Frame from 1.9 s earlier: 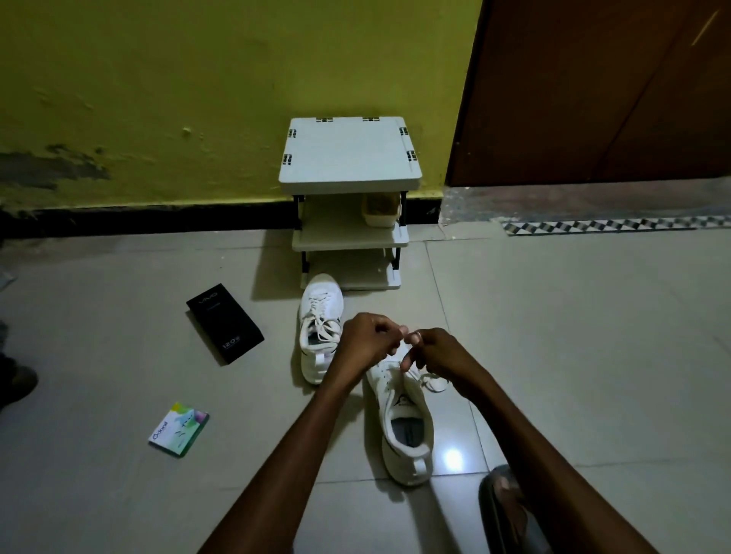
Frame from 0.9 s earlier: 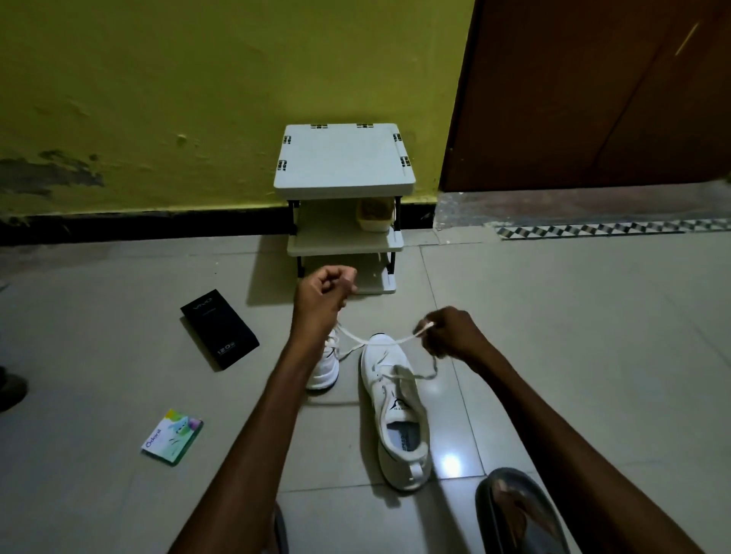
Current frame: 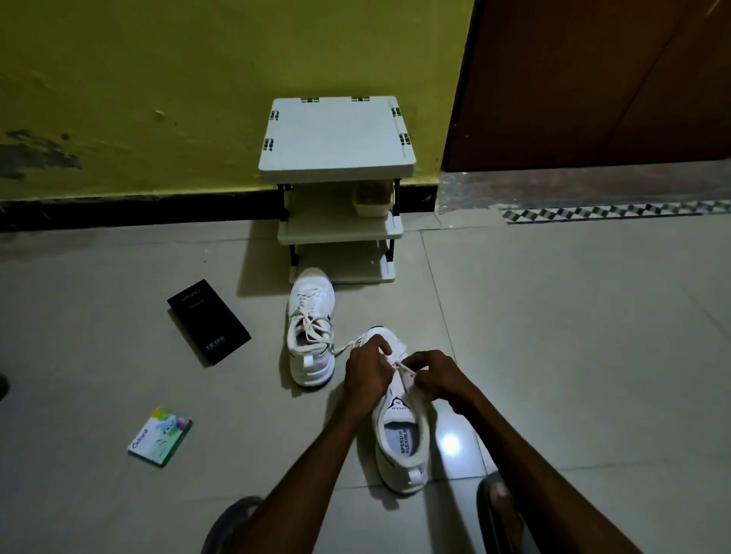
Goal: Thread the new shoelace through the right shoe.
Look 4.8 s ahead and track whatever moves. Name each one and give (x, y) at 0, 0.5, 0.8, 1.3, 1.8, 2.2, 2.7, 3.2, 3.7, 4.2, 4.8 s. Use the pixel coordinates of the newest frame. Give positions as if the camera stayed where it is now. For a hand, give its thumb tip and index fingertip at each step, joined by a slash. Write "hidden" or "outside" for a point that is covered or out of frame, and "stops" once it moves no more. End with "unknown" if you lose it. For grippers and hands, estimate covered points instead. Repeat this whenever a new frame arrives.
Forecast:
white sneaker: (397, 411) (401, 408) (402, 408) (402, 407) (401, 407) (402, 403) (402, 404) (395, 396) (396, 400) (402, 409) (404, 417)
white shoelace: (368, 337) (361, 342) (361, 341) (360, 341) (359, 340) (356, 343) (399, 352) (377, 343) (381, 343) (388, 345) (413, 340)
left hand: (380, 367)/(390, 356) (387, 363)/(391, 347) (386, 367)/(395, 348) (385, 362)/(384, 345) (390, 356)/(391, 349) (401, 365)/(388, 347) (382, 352)/(397, 337) (354, 330)/(358, 317) (366, 318)/(378, 315) (396, 302)/(380, 296) (396, 374)/(390, 354)
right hand: (423, 381)/(402, 375) (427, 379)/(403, 374) (426, 378)/(401, 373) (427, 381)/(402, 375) (410, 368)/(401, 372) (411, 358)/(409, 360) (420, 352)/(423, 356) (392, 382)/(407, 377) (405, 392)/(412, 375) (406, 352)/(410, 380) (427, 316)/(415, 320)

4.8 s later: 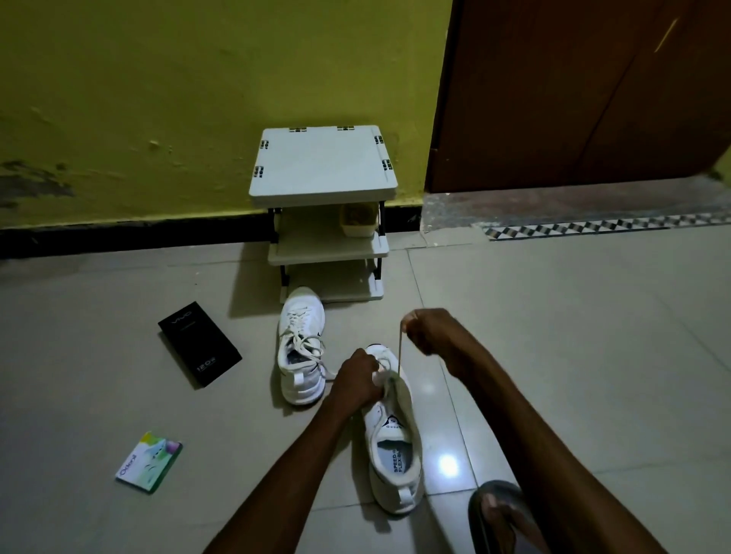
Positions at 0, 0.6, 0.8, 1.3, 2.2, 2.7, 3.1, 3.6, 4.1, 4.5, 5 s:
white sneaker: (391, 427) (390, 433) (390, 432) (406, 442) (406, 442) (406, 442) (406, 442) (406, 442) (406, 442) (417, 416) (418, 404)
white shoelace: (400, 354) (397, 308) (397, 309) (390, 313) (370, 278) (379, 227) (383, 214) (371, 295) (397, 366) (397, 385) (399, 387)
left hand: (386, 390)/(379, 370) (391, 398)/(378, 390) (392, 400)/(380, 388) (364, 262)/(383, 268) (372, 21)/(374, 18) outside outside (387, 133)/(391, 144) (379, 389)/(381, 392) (389, 392)/(386, 396) (393, 392)/(391, 397)
right hand: (413, 331)/(401, 335) (408, 201)/(403, 204) (410, 209)/(403, 213) (416, 200)/(396, 225) (463, 23)/(469, 32) outside outside (433, 121)/(433, 125) (398, 385)/(416, 364) (416, 407)/(412, 413) (417, 407)/(402, 403)

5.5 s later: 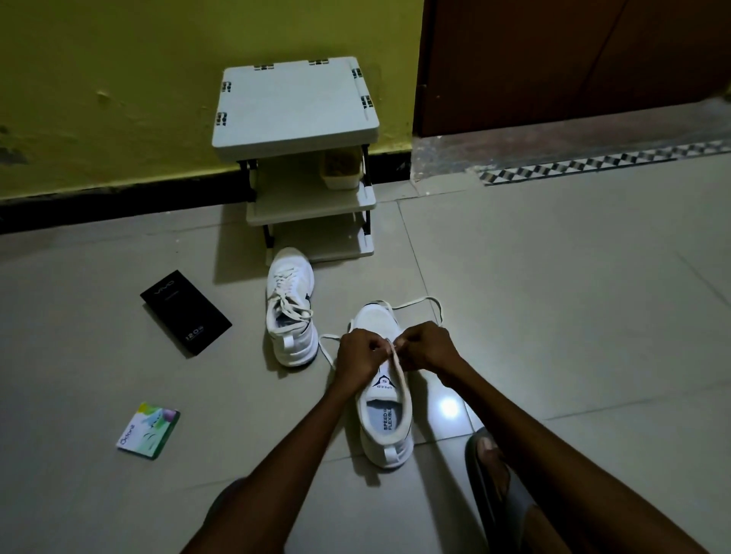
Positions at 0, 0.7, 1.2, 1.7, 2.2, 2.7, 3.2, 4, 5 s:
white sneaker: (383, 387) (374, 394) (372, 404) (378, 395) (379, 402) (380, 412) (392, 371) (379, 394) (350, 409)
white shoelace: (389, 343) (394, 325) (386, 338) (384, 340) (393, 301) (407, 363) (405, 359) (397, 350) (394, 313)
left hand: (388, 351)/(391, 357) (388, 361)/(370, 340) (380, 322)/(377, 307) (380, 363)/(374, 301) (385, 365)/(378, 320) (384, 359)/(380, 344) (382, 355)/(371, 333) (367, 358)/(366, 357) (356, 357)/(362, 358)
right hand: (403, 348)/(399, 356) (409, 283)/(406, 289) (401, 332)/(414, 342) (398, 341)/(399, 355) (409, 238)/(408, 240) (455, 373)/(459, 371) (429, 337)/(420, 333) (433, 343)/(426, 346) (366, 359)/(373, 359)

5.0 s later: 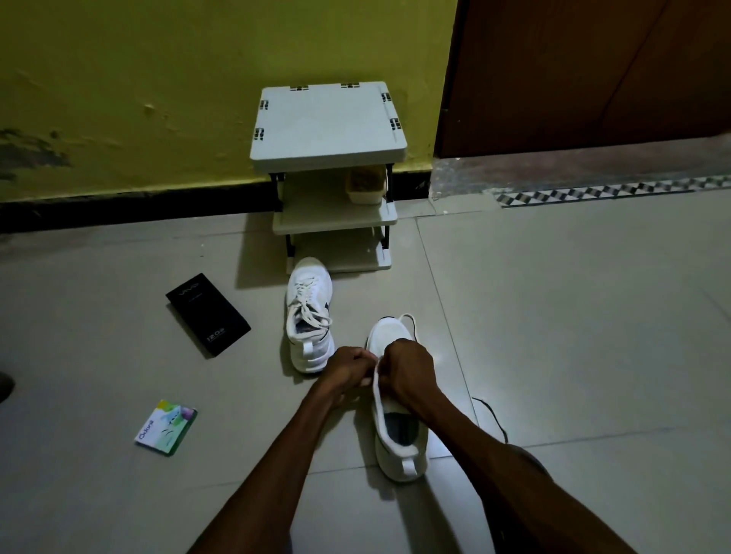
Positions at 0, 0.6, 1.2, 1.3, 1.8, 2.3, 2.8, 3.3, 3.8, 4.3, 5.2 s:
white shoelace: (411, 326) (385, 360) (365, 345) (388, 360) (375, 374) (374, 332) (403, 365) (411, 371) (411, 369) (406, 367) (436, 327)
left hand: (372, 367)/(378, 368) (367, 358)/(372, 368) (362, 279)/(360, 281) (376, 320)/(383, 324) (375, 355)/(380, 367) (364, 278)/(370, 279) (395, 370)/(396, 371) (403, 373)/(411, 373) (402, 362)/(400, 363) (396, 370)/(404, 362) (396, 372)/(402, 355)
right hand: (382, 369)/(389, 370) (380, 375)/(395, 377) (392, 384)/(404, 386) (392, 385)/(402, 388) (391, 385)/(401, 390) (387, 384)/(397, 378) (419, 379)/(418, 384) (419, 378)/(415, 375) (422, 381)/(414, 375) (423, 380)/(409, 373) (480, 245)/(482, 244)

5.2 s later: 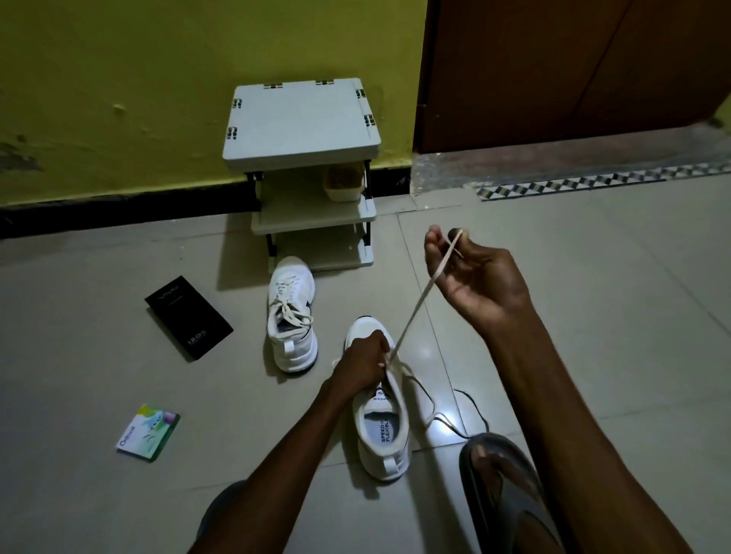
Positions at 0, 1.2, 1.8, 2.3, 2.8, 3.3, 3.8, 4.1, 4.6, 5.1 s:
white shoelace: (411, 322) (407, 378) (411, 377) (410, 378) (407, 375) (368, 362) (365, 358) (362, 357) (369, 355) (369, 360)
left hand: (378, 368)/(384, 351) (376, 375)/(372, 352) (375, 379)/(362, 348) (368, 373)/(355, 367) (364, 373)/(359, 374) (355, 377)/(352, 379) (355, 377)/(355, 377) (357, 373)/(357, 374) (355, 372)/(359, 373) (355, 379)/(364, 374)
right hand: (451, 239)/(452, 238) (434, 389)/(430, 397) (449, 390)/(453, 386) (455, 395)/(460, 394) (438, 354)/(439, 358) (381, 360)/(371, 362) (373, 365)/(370, 352) (362, 362)/(370, 334) (378, 367)/(372, 350) (377, 370)/(377, 338)

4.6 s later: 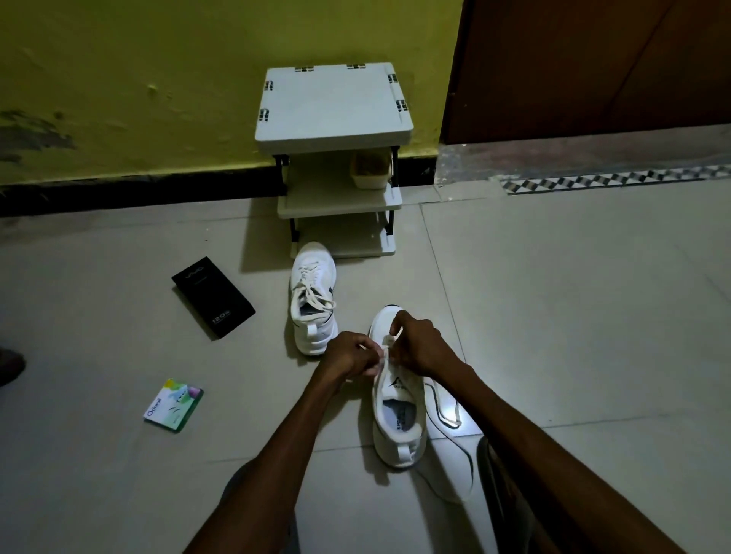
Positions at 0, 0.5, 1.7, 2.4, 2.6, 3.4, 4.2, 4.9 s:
white shoelace: (391, 342) (391, 346) (382, 332) (392, 336) (394, 332) (406, 355) (407, 354) (431, 331)
left hand: (376, 358)/(380, 359) (376, 364)/(386, 360) (367, 264)/(371, 267) (385, 281)/(383, 291) (385, 269)/(380, 282) (398, 361)/(398, 344) (405, 365)/(396, 346) (412, 368)/(399, 343)
right hand: (399, 354)/(394, 337) (398, 357)/(399, 325) (398, 368)/(406, 373) (396, 369)/(401, 376) (395, 367)/(399, 374) (431, 377)/(423, 376) (425, 379)/(416, 373) (468, 263)/(471, 261)

